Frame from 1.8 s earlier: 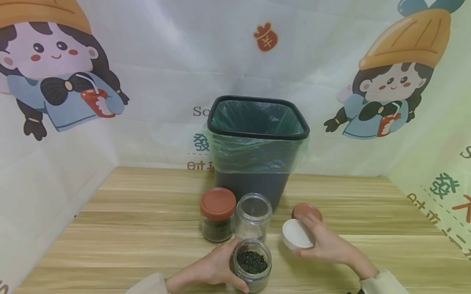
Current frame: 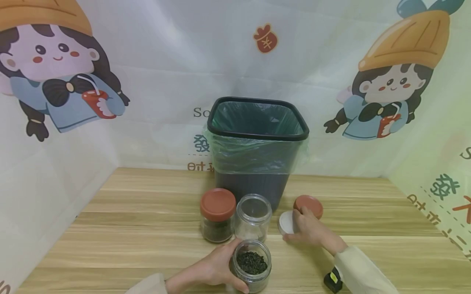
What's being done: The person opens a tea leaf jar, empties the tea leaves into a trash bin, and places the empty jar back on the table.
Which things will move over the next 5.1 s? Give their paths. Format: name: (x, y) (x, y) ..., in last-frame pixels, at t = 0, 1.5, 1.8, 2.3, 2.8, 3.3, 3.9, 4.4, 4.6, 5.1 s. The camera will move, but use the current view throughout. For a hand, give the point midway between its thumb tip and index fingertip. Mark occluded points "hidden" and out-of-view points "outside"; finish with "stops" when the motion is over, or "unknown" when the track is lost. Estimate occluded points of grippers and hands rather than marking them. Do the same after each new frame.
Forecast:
ribbed glass tea jar: (252, 265) (252, 265) (253, 265) (251, 259) (253, 249) (252, 238) (252, 223) (250, 213) (248, 208) (216, 185)
left hand: (243, 256) (243, 260) (243, 260) (244, 252) (246, 243) (246, 233) (246, 220) (246, 212) (244, 207) (215, 183)
right hand: (280, 219) (247, 256) (245, 256) (244, 252) (247, 240) (248, 231) (248, 220) (249, 211) (247, 206) (273, 183)

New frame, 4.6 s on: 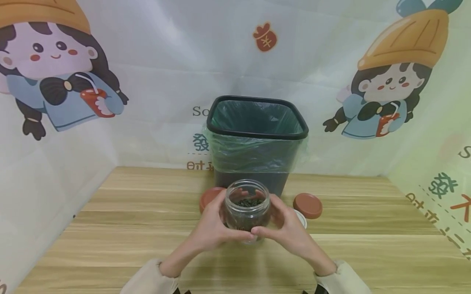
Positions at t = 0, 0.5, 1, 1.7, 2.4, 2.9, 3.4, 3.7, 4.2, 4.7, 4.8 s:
ribbed glass tea jar: (247, 207) (216, 184) (178, 138) (190, 97) (207, 82) (219, 82) (226, 81) (230, 80) stops
left hand: (243, 206) (215, 182) (180, 139) (186, 104) (201, 89) (210, 88) (218, 86) (221, 84) (223, 84) (221, 82) (220, 81)
right hand: (247, 205) (272, 182) (303, 134) (291, 134) stops

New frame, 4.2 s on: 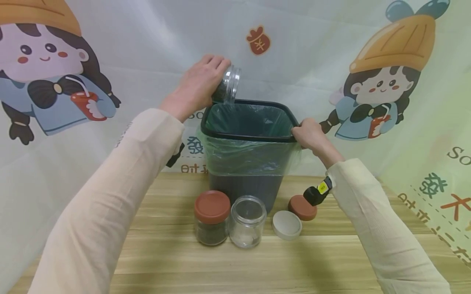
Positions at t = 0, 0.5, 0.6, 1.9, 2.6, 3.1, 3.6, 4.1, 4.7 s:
ribbed glass tea jar: (227, 84) (227, 85) (227, 85) (229, 86) (230, 89) (230, 92) (232, 93) stops

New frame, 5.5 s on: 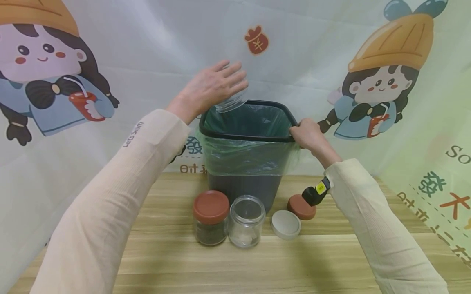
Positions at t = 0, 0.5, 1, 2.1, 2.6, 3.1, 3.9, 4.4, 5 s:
ribbed glass tea jar: (230, 99) (231, 102) (232, 102) (216, 87) (191, 86) (171, 135) (236, 237) (252, 254) (265, 261)
left hand: (224, 91) (226, 95) (228, 93) (209, 93) (192, 93) (176, 137) (232, 231) (245, 248) (254, 257)
right hand: (286, 134) (285, 134) (286, 134) (283, 134) (285, 130) (293, 152) (244, 225) (246, 245) (258, 251)

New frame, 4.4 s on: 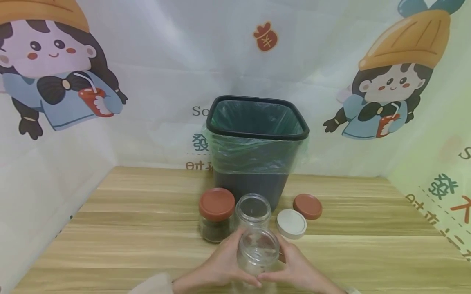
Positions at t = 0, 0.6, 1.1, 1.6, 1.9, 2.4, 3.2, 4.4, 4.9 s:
ribbed glass tea jar: (258, 252) (271, 259) (280, 251) (287, 240) (290, 232) (288, 229) stops
left hand: (251, 246) (259, 255) (264, 247) (270, 241) (272, 237) (270, 237) (215, 240) (210, 208) (209, 213)
right hand: (251, 243) (263, 250) (273, 243) (281, 232) (283, 224) (283, 223) (267, 244) (219, 229) (220, 229)

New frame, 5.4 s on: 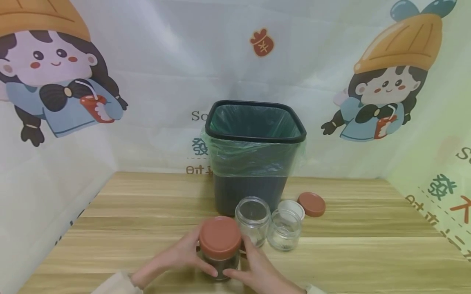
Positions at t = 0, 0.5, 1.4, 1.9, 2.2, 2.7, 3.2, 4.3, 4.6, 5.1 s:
tea jar with red lid: (220, 247) (235, 255) (247, 259) stops
left hand: (216, 236) (229, 246) (241, 250) (243, 254) stops
right hand: (222, 242) (234, 246) (245, 241) (238, 239) (237, 240) (238, 240) (240, 241) stops

